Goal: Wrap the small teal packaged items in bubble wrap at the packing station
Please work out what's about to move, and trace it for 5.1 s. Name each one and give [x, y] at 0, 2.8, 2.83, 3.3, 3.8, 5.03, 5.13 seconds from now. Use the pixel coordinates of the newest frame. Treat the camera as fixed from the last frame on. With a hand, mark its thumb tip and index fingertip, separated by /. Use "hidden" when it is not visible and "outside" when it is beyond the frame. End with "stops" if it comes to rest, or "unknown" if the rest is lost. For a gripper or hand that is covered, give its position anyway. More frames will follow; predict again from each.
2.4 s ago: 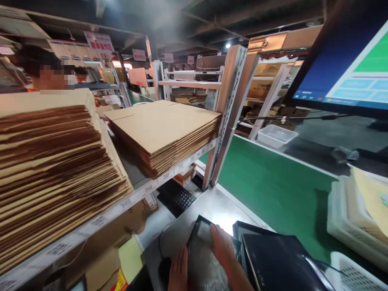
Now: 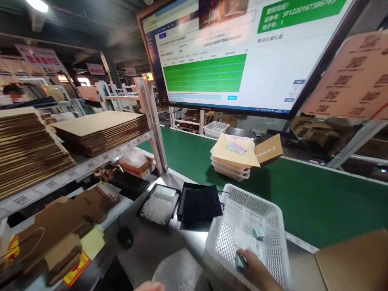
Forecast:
clear bubble wrap sheet: hidden [173, 278] [173, 278] [160, 276] outside stops
bunch of small teal boxes: [242, 261] [187, 285] [187, 286] [179, 259] [183, 264] [179, 264] [180, 266]

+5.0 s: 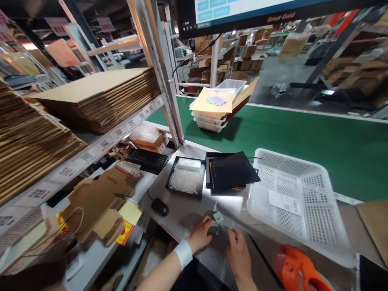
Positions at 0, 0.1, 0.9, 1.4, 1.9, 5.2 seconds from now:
bunch of small teal boxes: [219, 226] [219, 227] [219, 227] [219, 223] [218, 219] [228, 219]
left hand: [209, 237]/[217, 228] [209, 236]/[217, 228] [210, 237]/[219, 229] [209, 239]/[218, 227] [212, 238]/[220, 230] [221, 219]/[225, 213]
right hand: [230, 244]/[225, 232] [227, 250]/[222, 237] [229, 248]/[222, 232] [226, 242]/[220, 223] [231, 232]/[228, 218] unknown

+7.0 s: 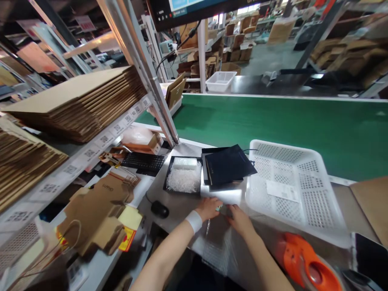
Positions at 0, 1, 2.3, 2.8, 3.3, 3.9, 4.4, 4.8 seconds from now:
clear bubble wrap sheet: [221, 242] [218, 238] [225, 228] [221, 239] [220, 242] stops
bunch of small teal boxes: [224, 210] [222, 209] [225, 207] [224, 215] [221, 217] [222, 216] [220, 217] [223, 219]
left hand: [218, 213]/[221, 207] [209, 194]/[212, 200] [219, 212]/[219, 207] [217, 222]/[221, 214] [219, 225]/[223, 211] [216, 221]/[219, 214] [218, 226]/[219, 212] [216, 227]/[218, 210]

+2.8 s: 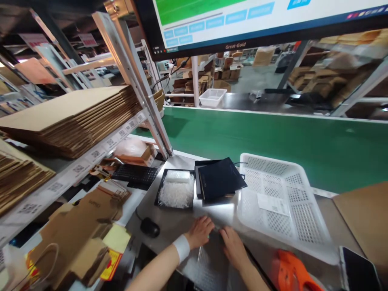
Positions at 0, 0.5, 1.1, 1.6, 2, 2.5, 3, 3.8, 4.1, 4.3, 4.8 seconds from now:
clear bubble wrap sheet: [213, 259] [212, 263] [212, 263] [212, 263] [212, 263] [212, 263] [208, 260] [207, 249] [218, 238] [218, 234] [217, 240]
bunch of small teal boxes: [216, 231] [213, 234] [214, 232] [212, 234] [215, 236] [224, 239] [215, 234] [213, 231] stops
left hand: [209, 239]/[214, 231] [211, 243]/[215, 227] [208, 239]/[211, 231] [210, 244]/[212, 229] [208, 245]/[210, 226] [216, 239]/[217, 229] [201, 236]/[203, 225] [209, 231]/[213, 213] [210, 219]/[212, 214] [209, 219]/[210, 218] [214, 246]/[214, 225]
right hand: [228, 245]/[217, 233] [222, 243]/[216, 230] [221, 236]/[217, 234] [220, 233]/[217, 232] [225, 249]/[220, 230] [231, 251]/[227, 240] [223, 258]/[215, 240] [216, 250]/[215, 217] [226, 222]/[223, 216] [225, 222]/[222, 222] [219, 236]/[213, 225]

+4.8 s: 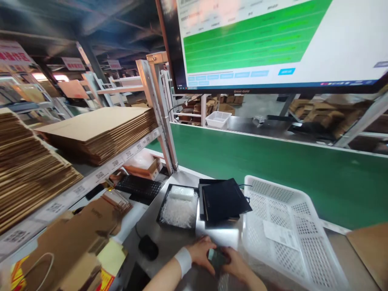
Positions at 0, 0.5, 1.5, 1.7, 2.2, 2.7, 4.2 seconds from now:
clear bubble wrap sheet: [219, 271] [214, 290] outside outside outside outside outside
bunch of small teal boxes: [216, 259] [215, 273] [211, 278] [214, 277] [213, 290] outside [211, 285]
left hand: [215, 278]/[216, 252] [205, 284]/[216, 260] [204, 285]/[212, 276] [205, 287]/[211, 279] outside/[211, 290] outside/[213, 286] outside
right hand: [221, 266]/[215, 252] [225, 287]/[213, 265] [218, 285]/[213, 288] [219, 278]/[212, 273] [216, 286]/[211, 266] unknown

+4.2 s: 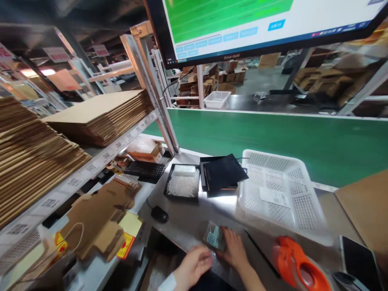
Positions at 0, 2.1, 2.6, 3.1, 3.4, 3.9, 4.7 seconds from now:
clear bubble wrap sheet: [215, 242] [210, 246] [204, 255] [212, 229] [212, 227] [211, 233] [203, 255]
bunch of small teal boxes: [214, 237] [210, 242] [205, 250] [215, 221] [218, 217] [216, 220] [205, 247]
right hand: [219, 249]/[219, 229] [216, 249]/[214, 240] [208, 260]/[209, 251] [219, 227]/[217, 212] [219, 223]/[219, 208] [218, 224]/[219, 210] [209, 252]/[210, 236]

